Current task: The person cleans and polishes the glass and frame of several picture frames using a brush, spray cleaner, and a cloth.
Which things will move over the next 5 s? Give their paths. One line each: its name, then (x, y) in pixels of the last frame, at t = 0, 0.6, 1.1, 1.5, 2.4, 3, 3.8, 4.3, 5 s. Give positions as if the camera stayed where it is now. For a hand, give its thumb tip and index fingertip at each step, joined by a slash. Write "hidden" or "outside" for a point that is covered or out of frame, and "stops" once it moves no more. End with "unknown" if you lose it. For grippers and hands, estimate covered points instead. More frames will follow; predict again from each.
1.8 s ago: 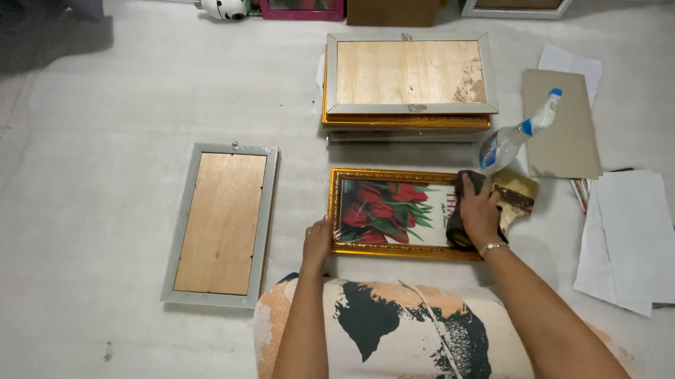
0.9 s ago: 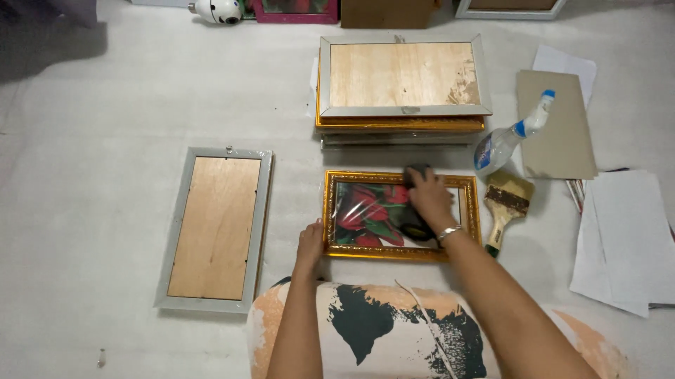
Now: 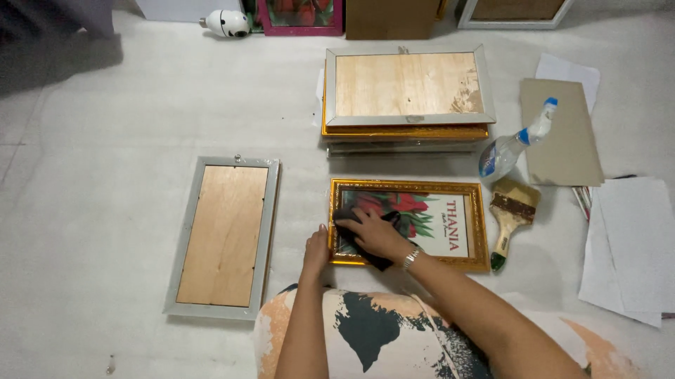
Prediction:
dark cleaning cloth: (367, 232) (431, 225) (381, 245) (469, 238) (465, 248) (359, 244) (415, 257) (377, 256) (377, 253)
left hand: (322, 227)/(327, 234) (322, 224)/(327, 234) (320, 225)/(328, 232) (322, 223)/(328, 231) (322, 224)/(327, 232) (314, 222)/(328, 232) (307, 222)/(316, 227) (299, 225)/(318, 230) (299, 224)/(315, 229)
right hand: (357, 241)/(338, 221) (415, 223)/(421, 197) (374, 247)/(358, 223) (456, 236)/(450, 212) (461, 254)/(444, 240) (347, 252)/(333, 233) (417, 264)/(391, 258) (371, 262)/(350, 258) (368, 262)/(350, 259)

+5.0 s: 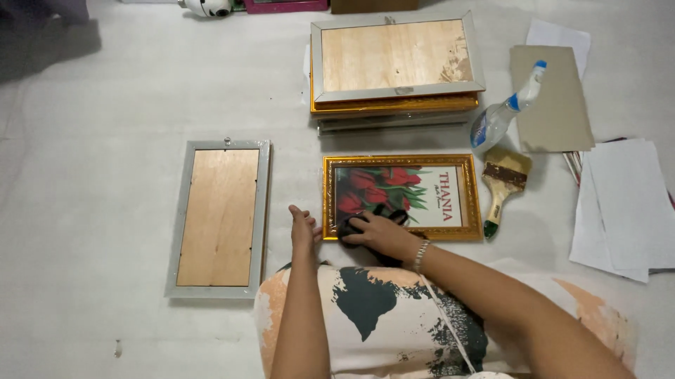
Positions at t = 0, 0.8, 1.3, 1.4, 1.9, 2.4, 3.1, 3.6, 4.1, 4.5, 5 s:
dark cleaning cloth: (371, 232) (394, 228) (382, 220) (422, 211) (366, 209) (400, 196) (354, 185) (421, 185) (398, 185) (345, 195) (449, 207)
left hand: (292, 208)/(309, 212) (298, 205)/(312, 211) (297, 206)/(313, 210) (299, 204)/(313, 209) (303, 205)/(312, 209) (304, 205)/(316, 210) stops
right hand: (362, 241)/(345, 239) (383, 233)/(366, 224) (377, 216)/(362, 194) (417, 205)/(406, 182) (349, 215)/(347, 191) (395, 190)/(384, 166) (334, 172)/(339, 152) (418, 174)/(417, 151) (382, 172)/(392, 150) (334, 198)/(321, 178) (446, 192)/(448, 170)

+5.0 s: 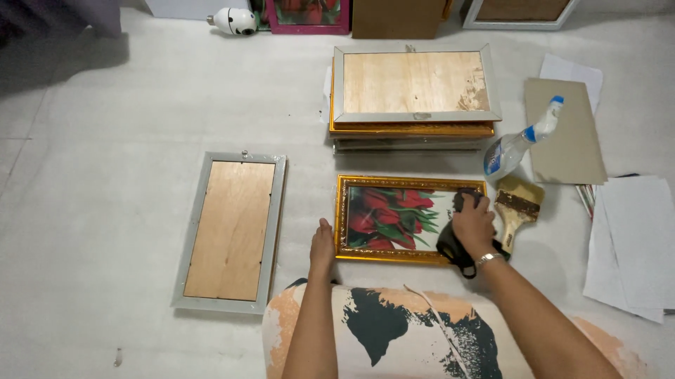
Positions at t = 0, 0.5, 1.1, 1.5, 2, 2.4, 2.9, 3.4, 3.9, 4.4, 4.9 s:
dark cleaning cloth: (462, 232) (360, 218) (466, 239) (366, 234) (483, 249) (397, 239) (431, 249) (419, 251) (427, 251) (427, 243) (413, 240)
right hand: (459, 216)/(463, 195) (348, 221)/(344, 194) (458, 231)/(459, 206) (353, 232)/(348, 207) (471, 240)/(461, 220) (387, 235)/(380, 211) (422, 250)/(408, 236) (404, 253)/(391, 241) (409, 252)/(399, 239) (417, 246)/(404, 235) (409, 231)/(400, 208)

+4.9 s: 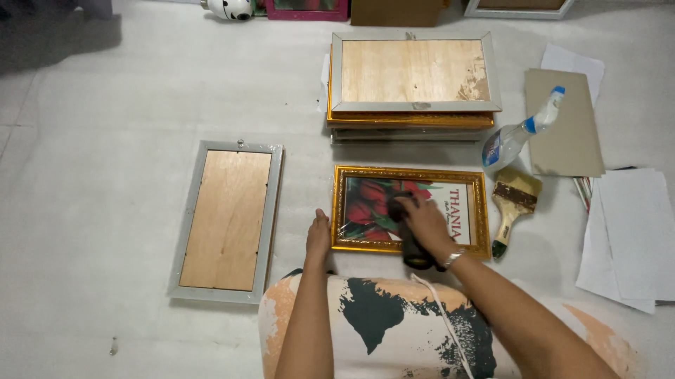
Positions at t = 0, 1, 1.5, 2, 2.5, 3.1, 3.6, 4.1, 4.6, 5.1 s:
dark cleaning cloth: (411, 231) (367, 200) (478, 210) (379, 209) (449, 220) (366, 229) (477, 236) (360, 237) (485, 241) (378, 239)
right hand: (408, 221)/(399, 199) (356, 188)/(348, 174) (468, 202)/(463, 183) (360, 200)/(363, 179) (445, 213)/(436, 192) (352, 224)/(351, 201) (464, 229)/(457, 214) (346, 241)/(335, 218) (477, 245)/(465, 235) (366, 238)/(353, 222)

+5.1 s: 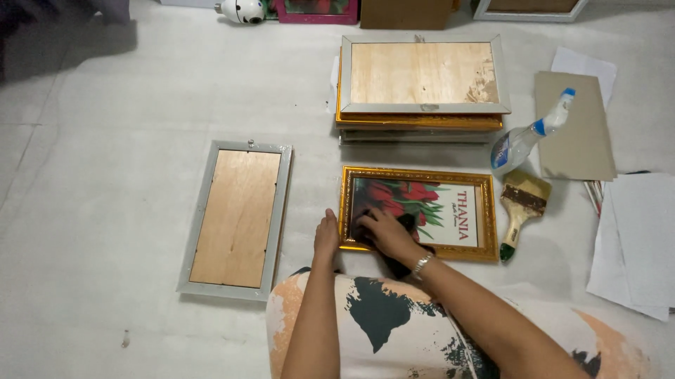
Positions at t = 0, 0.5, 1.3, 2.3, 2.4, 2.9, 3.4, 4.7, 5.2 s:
dark cleaning cloth: (384, 240) (468, 230) (386, 211) (370, 203) (375, 194) (384, 246) (384, 216) (444, 200) (455, 252)
right hand: (372, 238)/(359, 223) (460, 217)/(462, 199) (381, 200)/(375, 179) (361, 195)/(351, 180) (366, 183)/(359, 166) (367, 250)/(355, 236) (373, 210)/(366, 191) (438, 186)/(437, 165) (442, 246)/(435, 227)

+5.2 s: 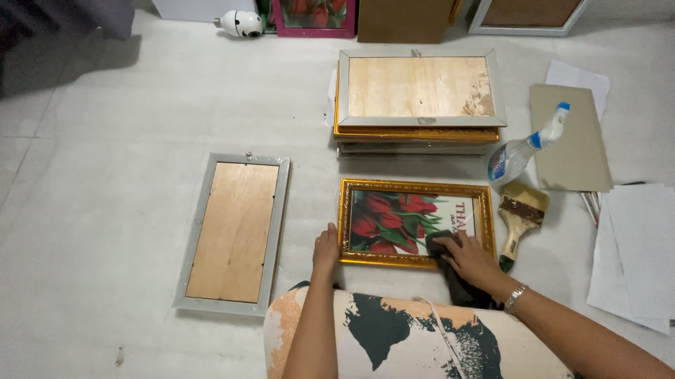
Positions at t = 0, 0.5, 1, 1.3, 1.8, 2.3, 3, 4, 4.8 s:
dark cleaning cloth: (457, 266) (449, 224) (468, 229) (466, 230) (479, 232) (486, 267) (478, 217) (460, 239) (426, 258)
left hand: (332, 226)/(335, 234) (329, 224)/(332, 235) (329, 224)/(333, 235) (328, 225)/(333, 235) (329, 225)/(332, 235) (330, 225)/(333, 235) (328, 224)/(335, 242) (330, 218)/(302, 208) (337, 219)/(304, 205)
right hand: (443, 260)/(436, 240) (446, 209)/(449, 189) (464, 212)/(467, 193) (463, 218)/(468, 199) (480, 211)/(476, 195) (481, 257)/(476, 231) (479, 204)/(470, 183) (449, 229)/(442, 207) (410, 248)/(398, 226)

